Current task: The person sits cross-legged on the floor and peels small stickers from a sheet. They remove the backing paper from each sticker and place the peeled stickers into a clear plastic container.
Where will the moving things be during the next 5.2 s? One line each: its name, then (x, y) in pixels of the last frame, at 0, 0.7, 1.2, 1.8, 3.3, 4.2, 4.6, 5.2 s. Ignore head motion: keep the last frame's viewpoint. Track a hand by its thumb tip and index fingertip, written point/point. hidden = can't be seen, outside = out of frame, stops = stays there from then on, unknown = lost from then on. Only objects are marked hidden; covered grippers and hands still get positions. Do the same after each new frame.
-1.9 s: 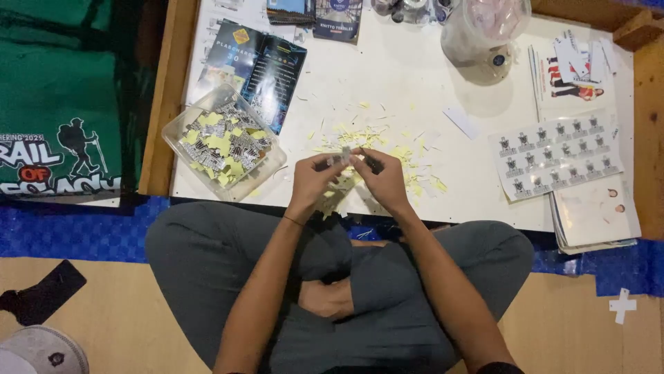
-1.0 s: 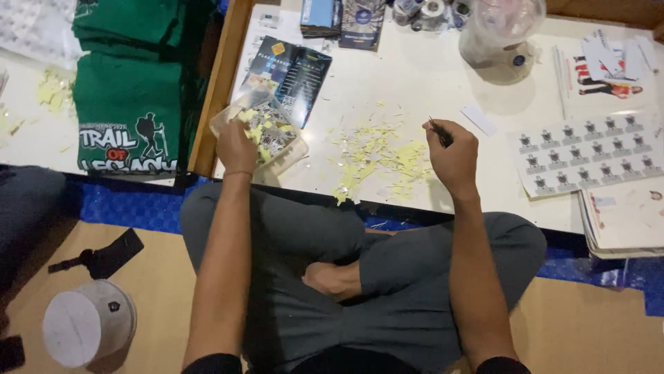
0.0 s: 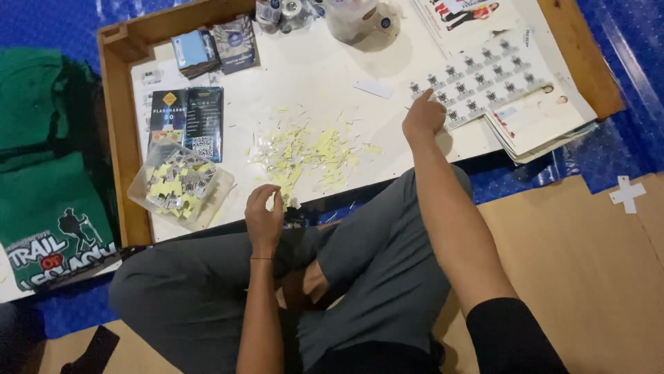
small black thread snips: hidden hidden hidden (335, 145) (350, 151) (308, 185) stops
white sticker sheet with black logos: (477, 80) (447, 94) (294, 140) (292, 118) (304, 121) (304, 115) stops
left hand: (277, 193)/(279, 188) (285, 204)/(287, 198) (261, 176)/(279, 163) (258, 172)/(253, 166) (290, 186)/(291, 184) (294, 183)/(294, 184) (296, 185)/(297, 184) (299, 185)/(300, 184)
right hand: (419, 121)/(433, 90) (413, 81)/(416, 79) (282, 189)/(278, 169) (315, 145)/(325, 160) (334, 146)/(336, 167) (309, 188)/(304, 185) (306, 185)/(308, 200) (305, 183)/(310, 199)

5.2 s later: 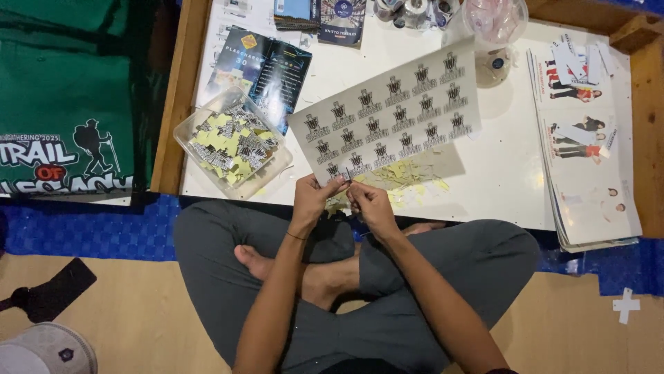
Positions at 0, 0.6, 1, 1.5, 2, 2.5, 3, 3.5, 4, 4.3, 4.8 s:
small black thread snips: (349, 184) (352, 186) (351, 185) (350, 184) (347, 185) (347, 184) (346, 191) (382, 179) (401, 171) (391, 173) (349, 185)
white sticker sheet with black logos: (386, 114) (387, 122) (361, 132) (361, 139) (369, 148) (362, 141) (357, 138) (358, 144) (365, 149) (361, 143) (342, 136)
left hand: (341, 181)/(338, 177) (344, 185)/(343, 178) (332, 174)/(338, 175) (333, 175)/(334, 168) (324, 163)/(331, 162) (321, 162)/(330, 160) (315, 161)/(326, 155) (309, 165)/(314, 161) (310, 168)/(309, 167) (337, 177)/(342, 177) (327, 170)/(321, 161)
right hand: (351, 182)/(350, 200) (352, 180)/(353, 202) (350, 183)/(352, 204) (352, 181)/(349, 200) (354, 185)/(348, 204) (351, 184)/(349, 206) (349, 184)/(348, 206) (369, 175)/(372, 193) (383, 165)/(388, 187) (374, 165)/(378, 193) (356, 190)/(343, 196)

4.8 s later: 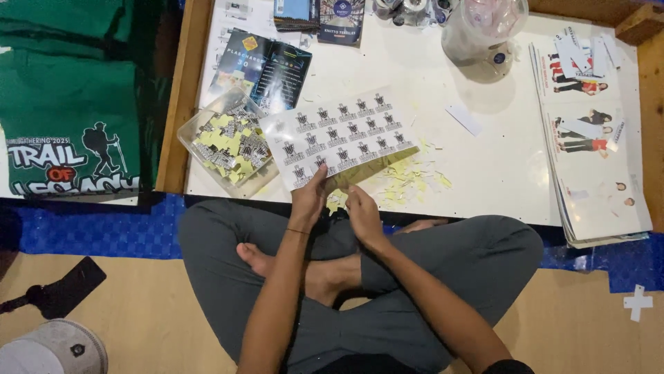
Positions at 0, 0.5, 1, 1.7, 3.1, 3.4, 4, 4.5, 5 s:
white sticker sheet with black logos: (340, 135) (348, 138) (349, 138) (354, 142) (334, 139) (332, 138) (337, 141) stops
left hand: (326, 169)/(320, 160) (332, 170)/(327, 166) (332, 173)/(327, 170) (339, 184)/(334, 179) (307, 162)/(323, 164) (325, 174)/(321, 177) (333, 176)/(324, 171) (335, 173)/(327, 168) (339, 172)/(334, 170)
right hand: (355, 188)/(343, 195) (350, 178)/(344, 200) (350, 178)/(345, 200) (355, 177)/(352, 196) (349, 184)/(342, 194) (354, 184)/(344, 193) (356, 177)/(341, 183) stops

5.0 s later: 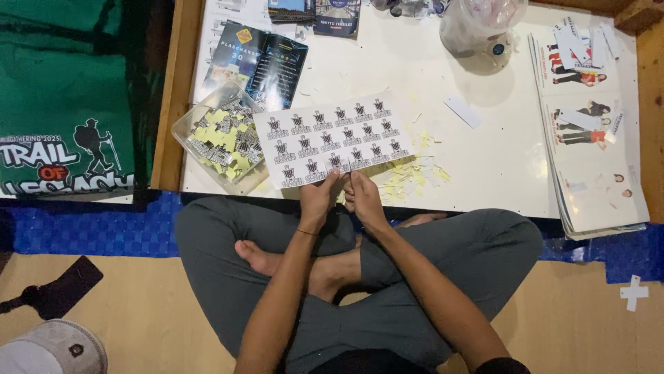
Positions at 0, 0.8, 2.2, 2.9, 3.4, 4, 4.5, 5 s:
white sticker sheet with black logos: (334, 138) (336, 140) (338, 146) (338, 145) (304, 149) (301, 141) stops
left hand: (336, 169)/(331, 168) (343, 169)/(326, 164) (344, 174)/(325, 166) (339, 171)/(318, 161) (294, 167)/(300, 166) (326, 173)/(315, 166) (331, 170)/(319, 167) (335, 172)/(321, 168)
right hand: (357, 171)/(347, 183) (356, 170)/(347, 187) (357, 169)/(351, 191) (352, 170)/(351, 190) (358, 164)/(360, 192) (367, 168)/(355, 186) (347, 177)/(333, 172) (350, 175)/(335, 181)

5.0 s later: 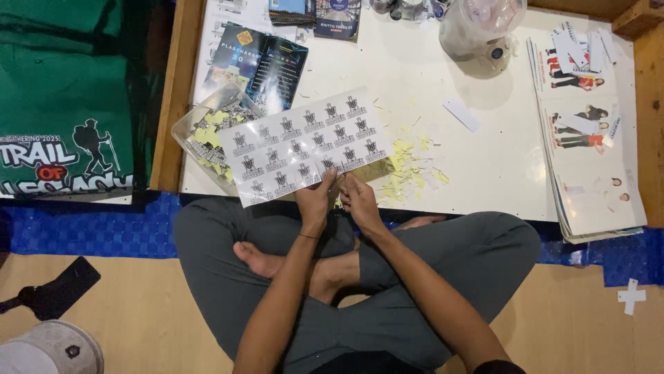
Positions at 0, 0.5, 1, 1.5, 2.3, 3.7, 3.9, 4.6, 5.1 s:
small black thread snips: (342, 178) (343, 177) (344, 177) (348, 175) (351, 173) (373, 164) (377, 160) (361, 171) (342, 175)
white sticker sheet with black logos: (304, 144) (306, 144) (306, 148) (310, 150) (316, 154) (283, 157) (287, 156) (283, 143) (282, 142)
left hand: (335, 173)/(321, 169) (333, 171)/(322, 170) (338, 174)/(324, 168) (344, 177)/(328, 172) (347, 183)/(330, 176) (316, 171)/(322, 177) (316, 174)/(316, 176) (326, 171)/(320, 170) (327, 169)/(319, 169)
right hand: (350, 177)/(335, 183) (351, 176)/(336, 177) (351, 174)/(341, 186) (353, 171)/(344, 180) (356, 170)/(347, 185) (361, 166)/(359, 167) (367, 157)/(367, 168) (365, 169)/(360, 176) (347, 182)/(340, 168)

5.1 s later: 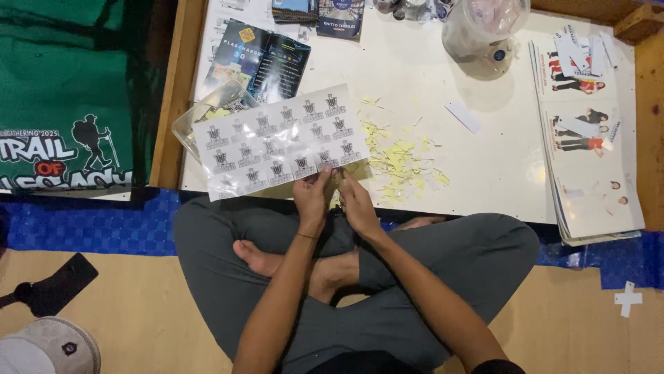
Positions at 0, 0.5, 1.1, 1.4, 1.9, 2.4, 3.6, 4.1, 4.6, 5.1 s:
small black thread snips: (341, 175) (342, 176) (344, 175) (345, 175) (347, 177) (347, 173) (356, 166) (441, 142) (442, 123) (368, 166)
white sticker sheet with black logos: (282, 141) (274, 142) (284, 148) (285, 149) (290, 150) (288, 152) (297, 159) (376, 154) (389, 147) (277, 71)
left hand: (327, 169)/(319, 168) (321, 169)/(313, 170) (332, 173)/(327, 174) (333, 175)/(328, 175) (337, 175)/(334, 175) (335, 178)/(332, 178) (347, 179)/(332, 180) (319, 175)/(326, 180) (332, 195)/(334, 181) (291, 157)/(276, 140)
right hand: (347, 182)/(340, 168) (349, 186)/(344, 173) (351, 178)/(345, 165) (351, 178)/(348, 167) (353, 174)/(342, 169) (351, 174)/(340, 174) (351, 168)/(352, 181) (428, 148)/(433, 156) (444, 131)/(431, 150) (364, 171)/(359, 162)

